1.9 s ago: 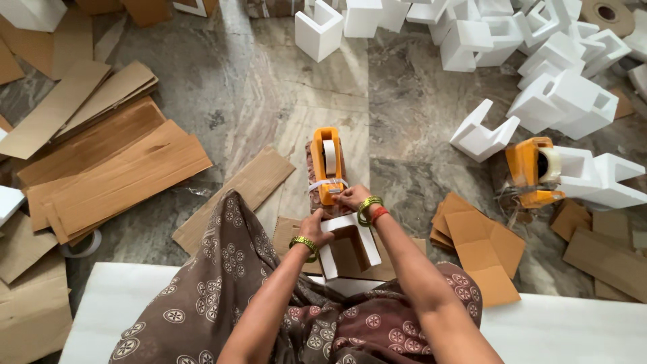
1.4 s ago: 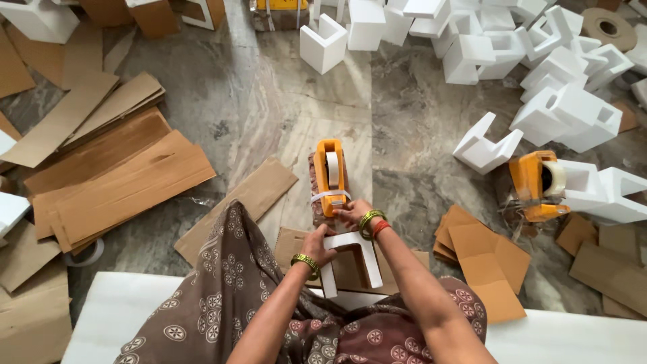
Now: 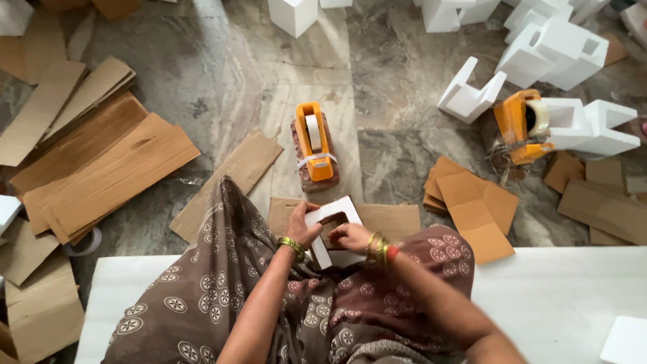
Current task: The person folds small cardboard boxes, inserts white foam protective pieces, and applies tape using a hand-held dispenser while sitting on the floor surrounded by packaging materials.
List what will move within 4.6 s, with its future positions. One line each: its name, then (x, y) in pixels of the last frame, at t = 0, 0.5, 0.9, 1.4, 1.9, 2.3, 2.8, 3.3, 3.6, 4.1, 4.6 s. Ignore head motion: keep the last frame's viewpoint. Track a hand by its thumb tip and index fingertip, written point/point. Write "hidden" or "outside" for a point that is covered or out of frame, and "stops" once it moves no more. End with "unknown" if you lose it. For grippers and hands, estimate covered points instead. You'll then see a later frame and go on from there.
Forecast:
white foam channel wrapped in cardboard: (336, 231) (331, 217) (357, 237) hidden hidden hidden hidden hidden hidden hidden hidden
white U-shaped foam piece: (470, 94) (470, 94) (470, 94) (470, 94) (470, 94) (495, 55) (457, 81) (399, 155) (390, 186) (364, 212) (328, 209)
long tan cardboard strip: (364, 221) (364, 221) (364, 221) (364, 221) (364, 221) (364, 221) (364, 221) (364, 221) (364, 221) (317, 221) (318, 220)
left hand: (318, 222)/(314, 208) (310, 212)/(303, 199) (318, 193)/(318, 188) (294, 204)/(290, 200) (303, 215)/(272, 189) (307, 215)/(282, 186) (304, 214)/(283, 183) (297, 231)/(270, 202) (294, 227)/(262, 209) (294, 220)/(275, 217) (283, 207)/(277, 205)
right hand: (338, 241)/(329, 241) (342, 240)/(340, 239) (384, 233)/(381, 208) outside (416, 121)/(421, 97) (480, 118)/(501, 97) (456, 140)/(456, 134) (402, 174)/(421, 164) (408, 201)/(425, 189) (391, 211)/(404, 198) (357, 213)/(370, 199)

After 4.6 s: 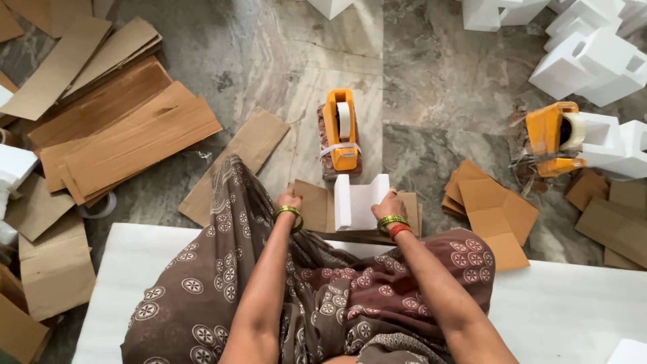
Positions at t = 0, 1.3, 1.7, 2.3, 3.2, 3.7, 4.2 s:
white U-shaped foam piece: (361, 203) (373, 189) (376, 201) (380, 195) (382, 189) (379, 199) hidden
creased orange-brown cardboard piece: (492, 223) (492, 223) (492, 223) (492, 223) (501, 219) (491, 184) (347, 176)
long tan cardboard strip: (349, 212) (349, 228) (354, 229) (347, 231) (367, 222) (362, 233) hidden
left hand: (303, 194)/(296, 192) (343, 199)/(331, 187) (342, 212)/(315, 188) (324, 228)/(315, 212) (337, 232)/(349, 186) (334, 241)/(344, 200) (337, 225)/(348, 196)
right hand: (376, 207)/(391, 194) (372, 197)/(379, 200) (367, 202)/(378, 184) (370, 189)/(365, 179) (486, 199)/(511, 186) (497, 190)/(511, 183) (358, 190)/(369, 178)

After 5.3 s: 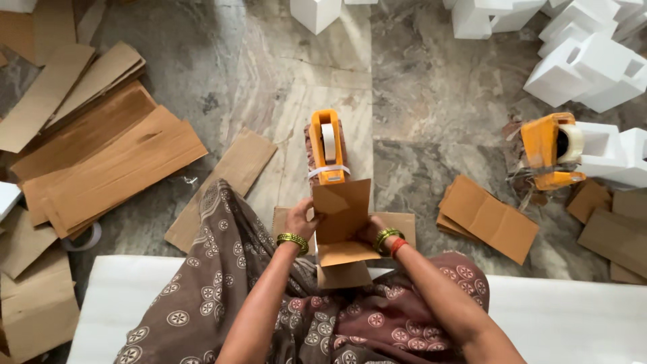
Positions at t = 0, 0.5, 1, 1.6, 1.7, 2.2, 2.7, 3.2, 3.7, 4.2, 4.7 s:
left hand: (323, 215)/(320, 200) (323, 217)/(322, 206) (334, 212)/(324, 209) (328, 214)/(331, 199) stops
right hand: (353, 232)/(353, 229) (353, 217)/(354, 215) (364, 213)/(364, 216) (347, 231)/(366, 218) (348, 229)/(366, 216) (356, 253)/(349, 242) (372, 218)/(367, 216) (358, 197)/(355, 192) (350, 160)/(350, 160) (355, 199)/(355, 201) (350, 222)/(354, 217)

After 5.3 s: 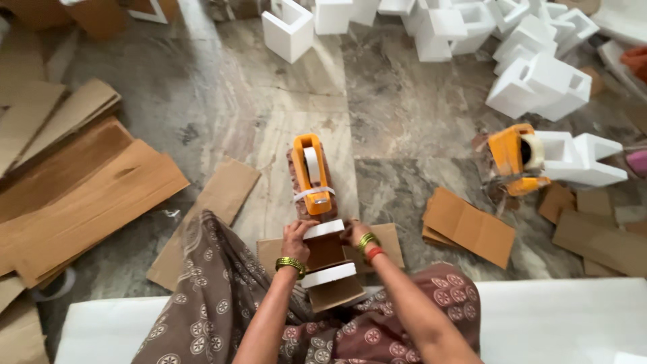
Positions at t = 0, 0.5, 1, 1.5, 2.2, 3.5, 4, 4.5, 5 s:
white U-shaped foam piece: (327, 252) (327, 257) (329, 259) (332, 256) (337, 251) (340, 253) (339, 258) (339, 260) (344, 261)
creased orange-brown cardboard piece: (326, 252) (326, 256) (328, 258) (331, 255) (336, 250) (339, 252) (338, 257) (337, 259) (342, 261)
long tan cardboard strip: (335, 293) (333, 292) (334, 292) (337, 288) (338, 299) (342, 294) (344, 292) (345, 292) (350, 296)
left hand: (300, 244)/(317, 223) (301, 247)/(317, 227) (305, 248)/(320, 229) (310, 243)/(313, 225) (317, 238)/(320, 221) (314, 240)/(322, 226) (319, 246)/(325, 226) (315, 246)/(321, 229) (315, 250)/(322, 228)
right hand: (339, 230)/(346, 217) (326, 207)/(328, 212) (322, 207)/(327, 214) (329, 224)/(335, 230) (319, 196)/(325, 200) (329, 207)/(334, 206) (322, 213)/(326, 218) (325, 211)/(327, 209) (324, 235)/(327, 219)

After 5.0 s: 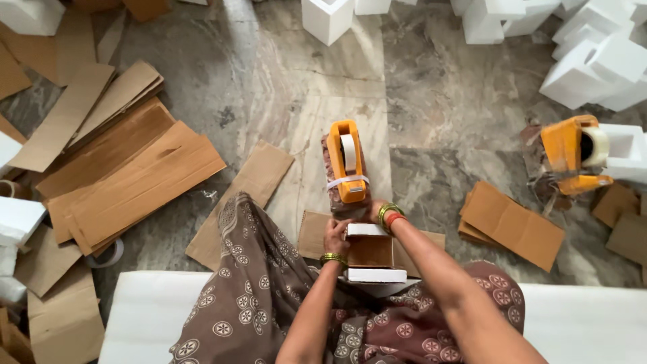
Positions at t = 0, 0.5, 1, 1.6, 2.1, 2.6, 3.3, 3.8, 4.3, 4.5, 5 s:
white U-shaped foam piece: (372, 253) (373, 241) (361, 233) (354, 246) (357, 246) (374, 246) (360, 242) (360, 237) (360, 241) stops
creased orange-brown cardboard piece: (370, 252) (374, 239) (360, 237) (352, 245) (355, 246) (369, 247) (361, 243) (360, 236) (360, 240) stops
long tan cardboard strip: (376, 287) (364, 269) (363, 265) (339, 271) (343, 273) (350, 273) (359, 274) (361, 270) (359, 275) (361, 275) (365, 276)
left hand: (344, 239)/(352, 218) (332, 231)/(318, 228) (351, 239)/(329, 213) (335, 242)/(332, 216) (339, 244)/(336, 214) (353, 239)/(360, 209) (348, 228)/(357, 209) (350, 224)/(352, 208) (345, 227)/(351, 213) stops
right hand: (353, 224)/(357, 209) (387, 233)/(388, 214) (372, 236)/(391, 236) (386, 232)/(383, 231) (416, 212)/(418, 217) (401, 217)/(400, 199) (371, 230)/(373, 213) (378, 201)/(372, 189) (353, 178)/(357, 183) (370, 197)/(369, 198) (378, 233)/(385, 222)

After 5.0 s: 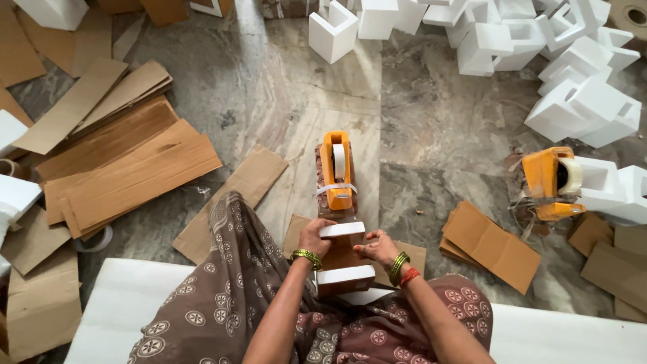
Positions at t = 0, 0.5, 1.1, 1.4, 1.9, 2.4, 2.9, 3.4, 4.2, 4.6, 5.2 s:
white U-shaped foam piece: (344, 253) (340, 258) (336, 258) (340, 263) (352, 259) (357, 269) (356, 248) (360, 253) (362, 257) (363, 256) (366, 263)
creased orange-brown cardboard piece: (342, 252) (340, 258) (336, 258) (339, 263) (353, 262) (355, 267) (354, 248) (358, 254) (354, 260) (360, 257) (362, 265)
long tan cardboard strip: (345, 286) (342, 291) (336, 292) (341, 297) (347, 298) (353, 300) (354, 280) (364, 284) (366, 286) (367, 286) (367, 295)
left hand: (327, 239)/(334, 224) (324, 243)/(331, 228) (321, 244)/(329, 228) (322, 246)/(331, 233) (343, 251)/(357, 237) (345, 246)/(351, 236) (337, 232)/(341, 215) (348, 238)/(347, 221) (351, 246)/(351, 228) (342, 241)/(348, 226) (351, 249)/(350, 233)
right hand: (360, 245)/(368, 235) (356, 243)/(365, 233) (341, 204)/(339, 209) (344, 204)/(342, 208) (344, 211)/(347, 213) (366, 230)/(368, 215) (359, 189)/(360, 186) (352, 201)/(352, 209) (356, 253)/(353, 238) (361, 240)/(366, 243) (349, 211)/(350, 214)

